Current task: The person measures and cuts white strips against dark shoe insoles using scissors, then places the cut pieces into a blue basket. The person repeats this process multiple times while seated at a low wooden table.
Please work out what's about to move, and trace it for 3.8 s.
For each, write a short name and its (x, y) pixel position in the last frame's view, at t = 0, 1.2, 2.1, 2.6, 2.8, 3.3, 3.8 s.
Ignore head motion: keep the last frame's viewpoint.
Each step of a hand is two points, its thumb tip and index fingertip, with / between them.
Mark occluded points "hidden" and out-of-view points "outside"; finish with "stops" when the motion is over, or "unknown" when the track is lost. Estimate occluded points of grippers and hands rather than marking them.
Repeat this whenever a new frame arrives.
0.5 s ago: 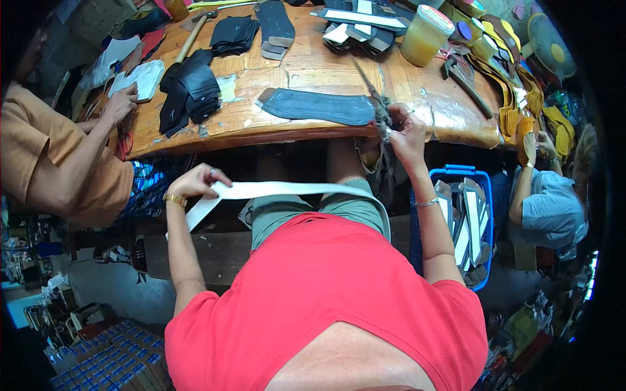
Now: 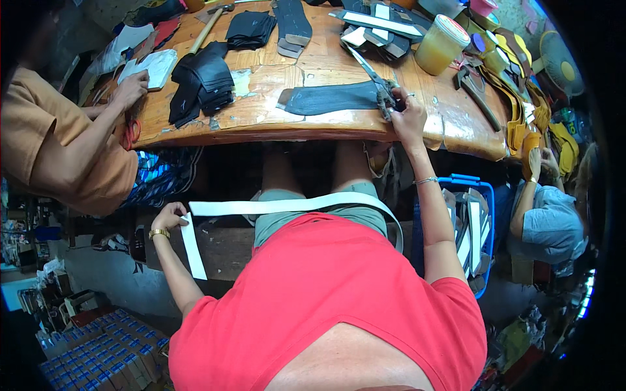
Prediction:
large metal scissors: (378, 83) (400, 116) (410, 130) (448, 126) (447, 127) (365, 145) (373, 147)
short white strip: (192, 246) (366, 114) (363, 107) (382, 139) (362, 62) (346, 56) (360, 67)
left hand: (186, 226)/(183, 216) (358, 140)/(361, 97) (361, 121)/(341, 76) (349, 139)/(357, 140) (346, 91)/(358, 69) (355, 93)/(346, 54) (368, 107)/(358, 68)
right hand: (390, 106)/(393, 92) (371, 126)/(382, 119) (382, 153)/(391, 142) (436, 147)/(436, 136) (427, 146)/(432, 136) (351, 164)/(358, 152) (357, 163)/(365, 150)

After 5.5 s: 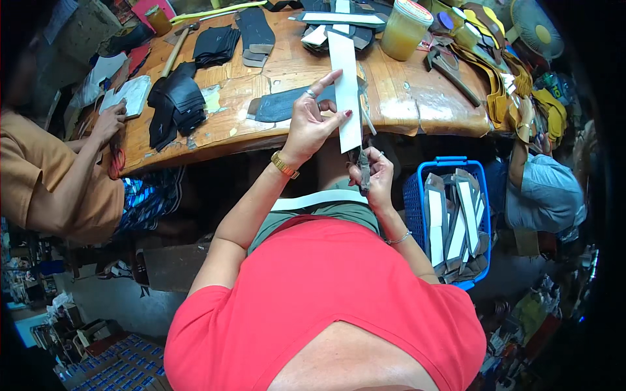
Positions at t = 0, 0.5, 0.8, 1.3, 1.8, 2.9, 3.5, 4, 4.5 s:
large metal scissors: (363, 152) (369, 150) (368, 153) (370, 157) (377, 161) (380, 166) (407, 137) (410, 84) (407, 89)
short white strip: (346, 93) (351, 104) (352, 107) (357, 115) (364, 127) (369, 141) (338, 133) (302, 136) (302, 140)
left hand: (353, 118)/(341, 76) (352, 121)/(345, 84) (353, 113)/(342, 76) (357, 121)/(346, 83) (362, 131)/(353, 95) (370, 149)/(365, 113) (337, 138)/(335, 104) (303, 138)/(313, 117) (295, 137)/(313, 127)
right hand: (348, 166)/(356, 163) (350, 167)/(357, 160) (348, 172)/(355, 159) (355, 173)/(360, 164) (358, 158)/(364, 152) (362, 163)/(368, 156) (409, 149)/(392, 150) (414, 99)/(422, 90) (355, 124)/(349, 96)

